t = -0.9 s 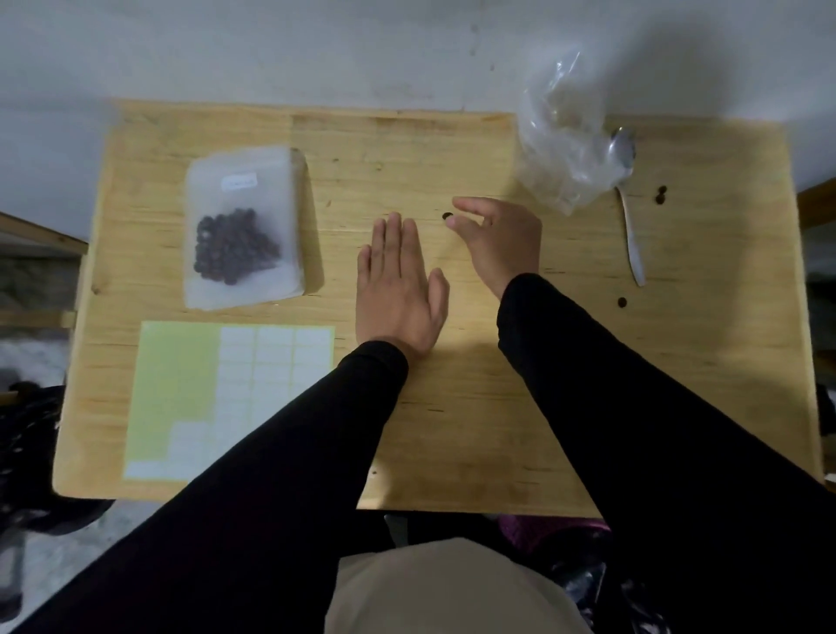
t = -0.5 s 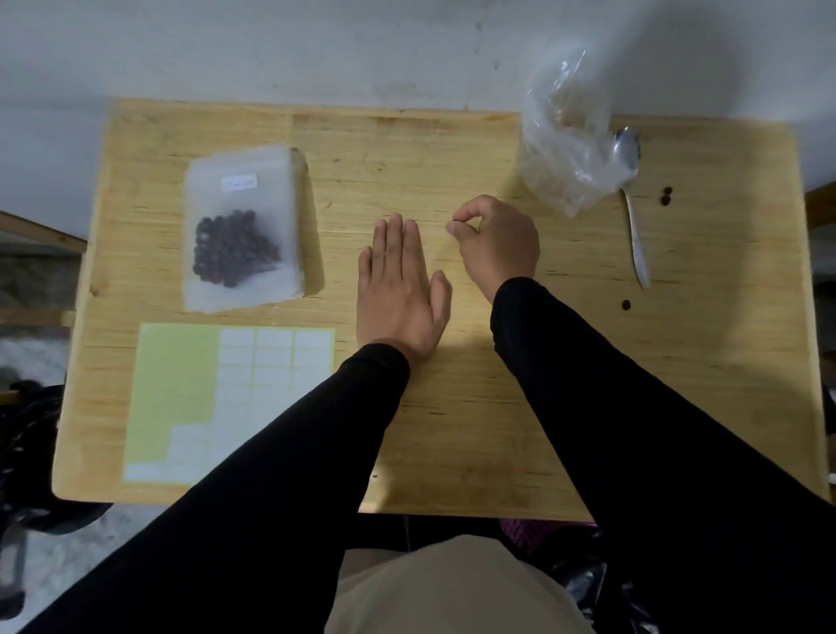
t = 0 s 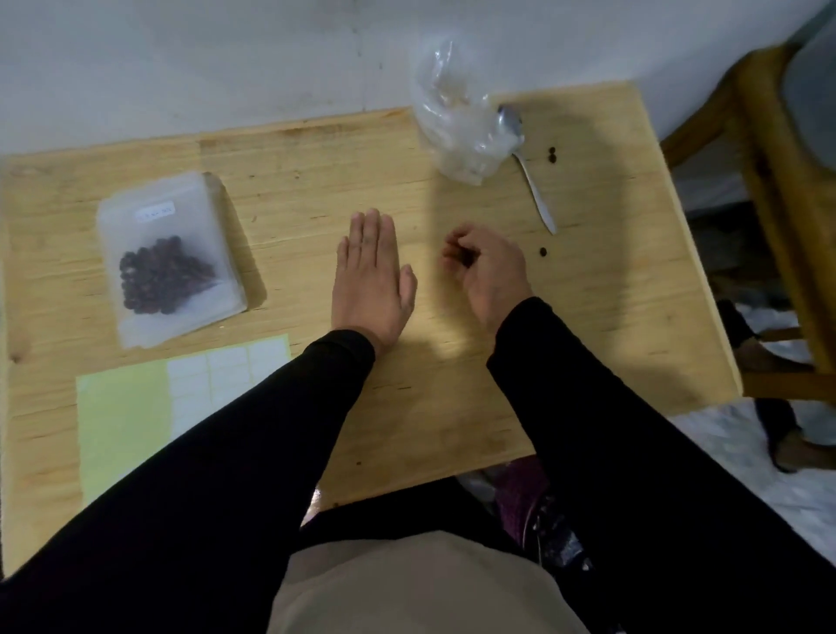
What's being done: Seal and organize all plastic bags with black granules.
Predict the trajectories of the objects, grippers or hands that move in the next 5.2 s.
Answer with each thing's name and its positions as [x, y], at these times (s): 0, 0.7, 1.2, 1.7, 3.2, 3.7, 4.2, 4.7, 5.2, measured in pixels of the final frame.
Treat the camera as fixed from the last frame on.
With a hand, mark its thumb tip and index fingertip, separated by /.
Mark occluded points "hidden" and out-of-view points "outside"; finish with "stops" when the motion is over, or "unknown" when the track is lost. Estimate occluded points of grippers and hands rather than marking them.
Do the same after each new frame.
black granule: [543, 251] hidden hidden [602, 200] hidden hidden hidden hidden hidden
left hand: [403, 262]/[379, 214] [515, 253]/[501, 210] [524, 253]/[501, 213] [534, 222]/[511, 186] [537, 219]/[508, 185] [536, 220]/[510, 184] [544, 225]/[521, 186] [647, 375]/[645, 329] [688, 434]/[691, 385]
right hand: [460, 239]/[449, 234] [540, 254]/[538, 240] [546, 252]/[547, 250] [598, 200]/[605, 201] [563, 143]/[557, 135] [557, 151]/[552, 156] [602, 203]/[594, 209] [698, 352]/[688, 349] [771, 549]/[760, 547]

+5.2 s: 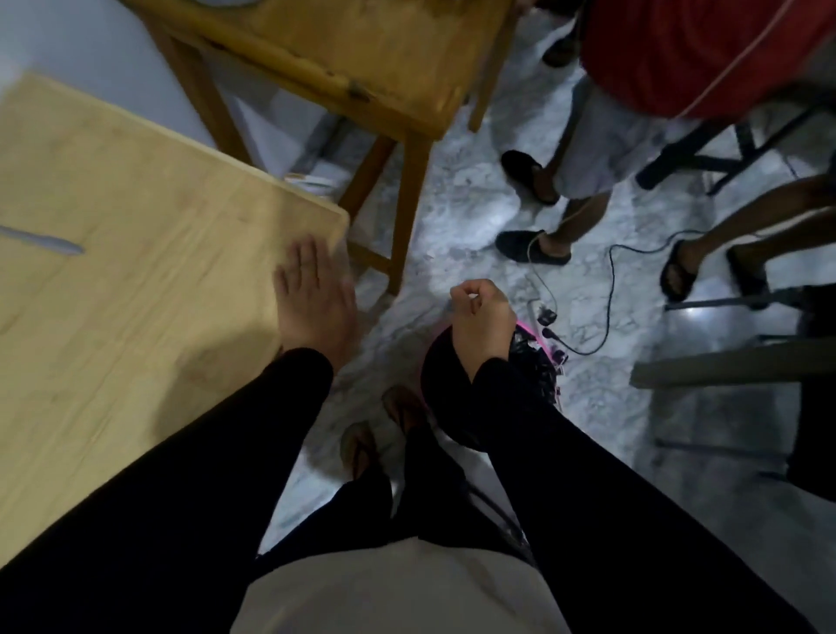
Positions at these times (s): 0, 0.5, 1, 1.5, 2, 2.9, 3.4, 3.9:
clear empty plastic bag: outside outside outside outside outside outside [185, 208] [461, 311]
left hand: [344, 279]/[314, 244] [336, 277]/[312, 239] [324, 255]/[301, 225] [103, 239]/[60, 214] outside outside [225, 316]/[213, 278] [274, 314]/[255, 273]
right hand: [459, 290]/[454, 296] [510, 345]/[515, 335] [462, 295]/[474, 274] [247, 202]/[261, 163] outside outside [232, 263]/[244, 235] [461, 353]/[478, 338]

